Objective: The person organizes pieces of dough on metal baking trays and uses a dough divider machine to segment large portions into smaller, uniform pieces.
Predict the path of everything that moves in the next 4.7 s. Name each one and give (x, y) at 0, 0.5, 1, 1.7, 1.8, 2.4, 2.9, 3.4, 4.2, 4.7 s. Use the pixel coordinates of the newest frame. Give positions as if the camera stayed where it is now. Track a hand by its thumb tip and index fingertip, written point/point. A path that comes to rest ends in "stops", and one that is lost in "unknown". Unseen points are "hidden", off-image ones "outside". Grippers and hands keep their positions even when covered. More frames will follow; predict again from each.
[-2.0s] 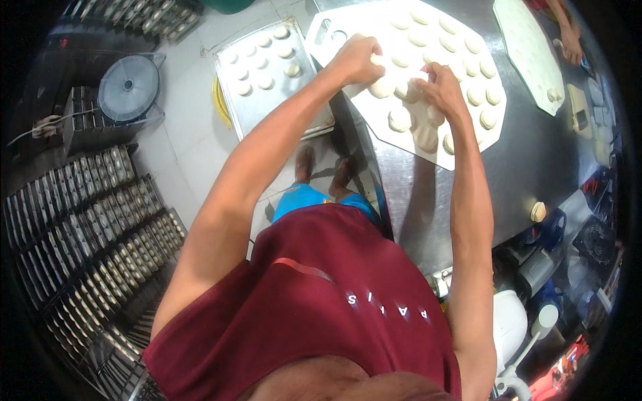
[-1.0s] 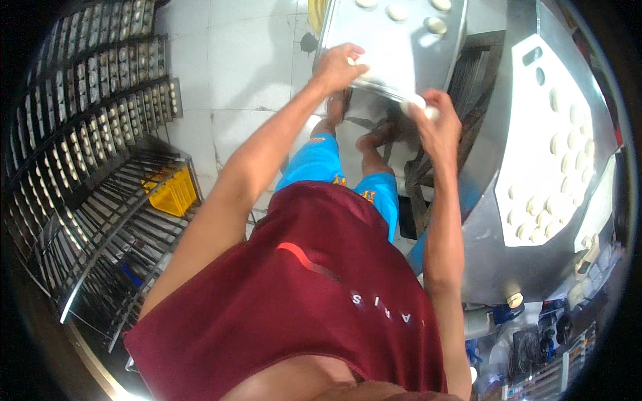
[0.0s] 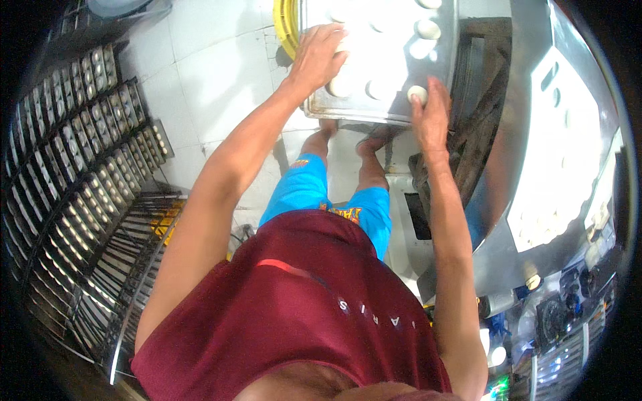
metal baking tray: (379, 52) (379, 52) (379, 52) (379, 52) (379, 52) (379, 52) (381, 34) (353, 62) (310, 153) (132, 259)
white dough ball: (527, 213) (527, 213) (527, 213) (376, 65) (369, 51) (375, 65) (378, 73) stops
white dough ball: hidden hidden (496, 191) (420, 148) (408, 86) (416, 80) stops
left hand: (346, 55)/(348, 33) (345, 86)/(346, 48) (530, 207)/(544, 199) (411, 88)/(399, 70) (393, 61)/(378, 45) (388, 92)/(396, 57) (320, 67)/(303, 52) (277, 123)/(300, 117) (262, 163)/(271, 159) (116, 264)/(121, 250)
right hand: (413, 98)/(426, 80) (387, 114)/(410, 89) (522, 228)/(525, 229) (461, 187)/(477, 178) (434, 103)/(442, 94) (393, 87)/(415, 62) (445, 99)/(453, 94) (411, 121)/(409, 120) (418, 76)/(410, 73) (102, 190)/(114, 150)

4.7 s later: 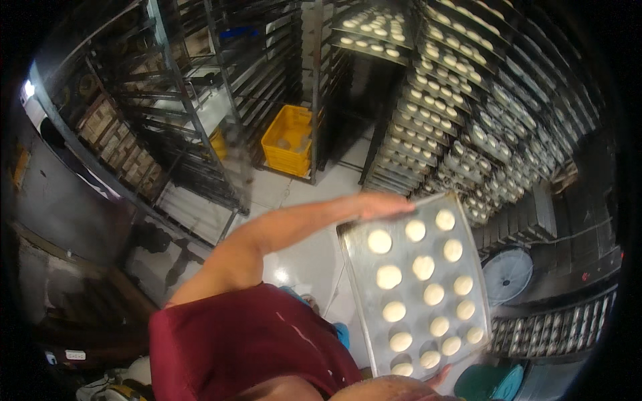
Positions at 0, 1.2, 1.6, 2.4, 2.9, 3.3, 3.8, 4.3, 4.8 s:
metal baking tray: (419, 291) (372, 33) (365, 2) hidden hidden hidden hidden hidden hidden
left hand: (415, 207)/(411, 217) (336, 23)/(356, 25) (339, 76)/(353, 88) (296, 239)/(297, 236) (332, 320)/(338, 316) outside outside outside outside
right hand: (461, 364)/(458, 349) (394, 51)/(391, 48) (382, 12)/(382, 16) (325, 275)/(330, 282) (297, 380)/(298, 381) outside outside outside outside

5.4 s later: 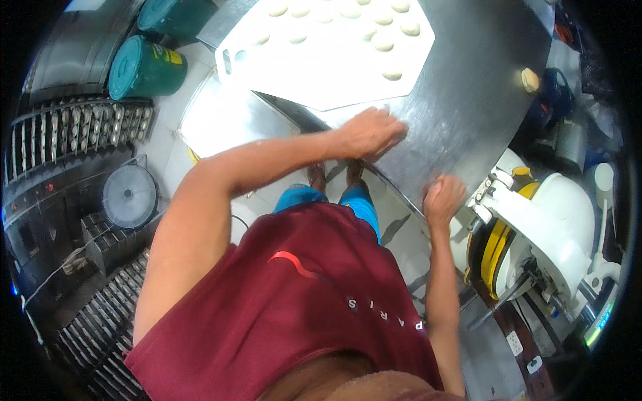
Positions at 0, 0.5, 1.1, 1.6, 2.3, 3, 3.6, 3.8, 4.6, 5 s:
white dough ball: hidden hidden hidden hidden hidden hidden (393, 130) (395, 130) (400, 131) (344, 99)
white dough ball: hidden hidden hidden (437, 186) (432, 181) (426, 176) (435, 165) (435, 168) (436, 172) (382, 83)
left hand: (392, 142)/(403, 131) (400, 139)/(409, 129) (403, 133)/(413, 125) (393, 133)/(409, 123) (419, 128)/(423, 121) (400, 139)/(417, 130) (421, 115)/(422, 106) (433, 128)/(442, 107) (408, 138)/(409, 115) (350, 109)/(351, 97)
right hand: (435, 184)/(437, 177) (434, 184)/(435, 179) (441, 176)/(442, 170) (439, 177)/(440, 172) (440, 138)/(444, 134) (429, 165)/(431, 160) (443, 133)/(453, 124) (443, 134)/(453, 123) (434, 174)/(439, 162) (372, 67)/(373, 70)

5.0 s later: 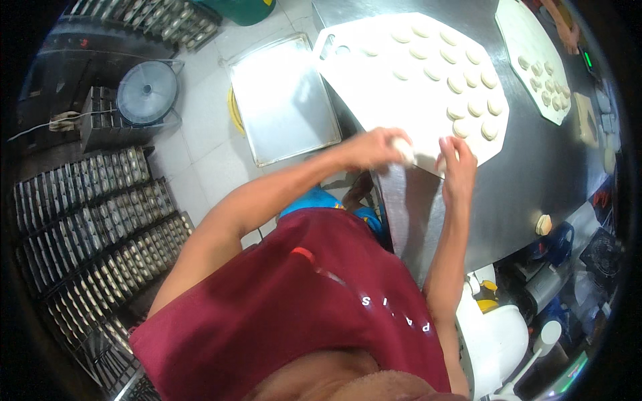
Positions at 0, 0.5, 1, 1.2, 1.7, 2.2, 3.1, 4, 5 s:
white dough ball: (402, 150) (319, 146) (270, 146) (272, 145) stops
white dough ball: (442, 163) (362, 148) (308, 141) (305, 140) (330, 134) hidden hidden (339, 133) (339, 133)
white dough ball: (434, 72) (410, 74) (287, 141) (285, 142) hidden hidden hidden hidden (347, 140)
white dough ball: (461, 128) hidden hidden hidden hidden hidden (463, 162) (464, 188) (465, 189)
white dough ball: hidden hidden hidden hidden hidden hidden (452, 108) (449, 103) (425, 101)
left hand: (402, 161)/(408, 151) (387, 50)/(383, 52) (277, 147)/(272, 143) (277, 145)/(273, 140) (313, 142)/(311, 128) (309, 163)/(307, 138) (449, 113)/(466, 104) (505, 103)/(518, 93) (450, 86)/(456, 75)
right hand: (442, 141)/(439, 141) (415, 66)/(426, 69) (292, 144)/(299, 135) (290, 142)/(295, 135) (327, 133)/(328, 122) (311, 154)/(315, 133) (453, 155)/(467, 150) (449, 186)/(473, 176) (447, 187)/(478, 180)

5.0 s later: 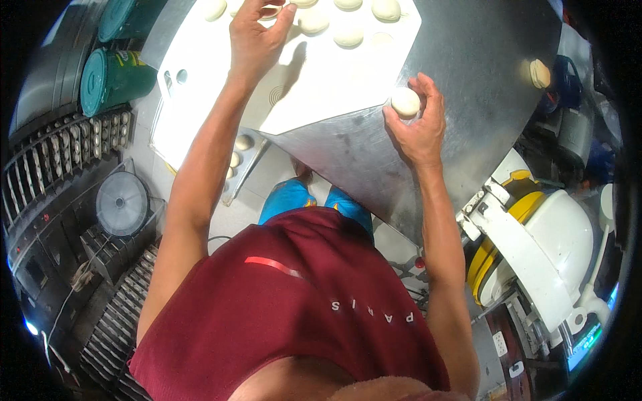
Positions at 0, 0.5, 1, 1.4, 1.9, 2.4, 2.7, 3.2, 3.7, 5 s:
white dough ball: (405, 101) (443, 96) (433, 95) (428, 148) (408, 160) (418, 134) (415, 143) (412, 157) hidden (426, 151)
white dough ball: (293, 43) (280, 54) (284, 63) (309, 69) (312, 85) hidden hidden hidden hidden hidden
left hand: (289, 9)/outside (299, 51)/(296, 33) (299, 61)/(298, 46) (320, 71)/(320, 56) (318, 93)/(320, 78) (324, 97)/(326, 84) (358, 61)/(361, 37) (367, 50)/(370, 29) (329, 92)/(328, 67) (321, 95)/(321, 69)
right hand: (389, 109)/(419, 76) (456, 97)/(442, 84) (451, 95)/(433, 86) (431, 155)/(430, 139) (418, 156)/(417, 146) (415, 132)/(419, 125) (410, 141)/(411, 133) (417, 154)/(419, 145) (429, 131)/(430, 125) (426, 142)/(425, 135)

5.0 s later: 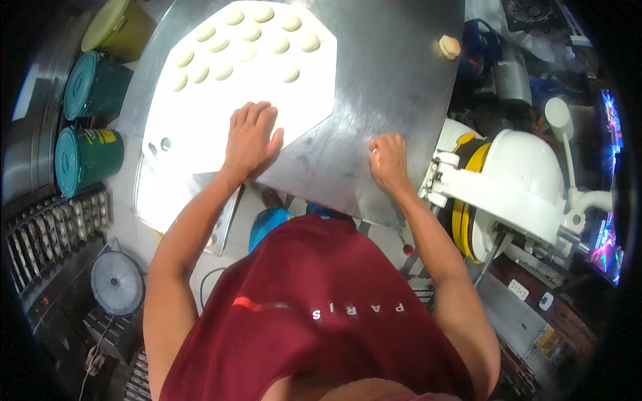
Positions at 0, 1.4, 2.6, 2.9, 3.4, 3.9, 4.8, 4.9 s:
white dough ball: (375, 151) hidden (374, 125) (369, 131) (370, 125) (340, 66) (258, 144) (227, 190)
white dough ball: (289, 73) (289, 73) (289, 73) (289, 73) (289, 73) (289, 73) (236, 162) (204, 215)
white dough ball: hidden hidden hidden hidden (242, 112) (272, 62) (197, 183) (196, 219)
left hand: (278, 131)/(273, 109) (279, 129)/(277, 109) (268, 126)/(256, 102) (269, 128)/(257, 105) (255, 110)/(244, 94) (273, 61)/(266, 53) (198, 181)/(190, 178) (194, 211)/(188, 212)
right hand: (373, 144)/(370, 139) (350, 99)/(347, 94) (383, 90)/(389, 80) (360, 92)/(373, 73) (376, 118)/(379, 105) (323, 69)/(325, 69) (246, 154)/(240, 135) (217, 204)/(211, 187)

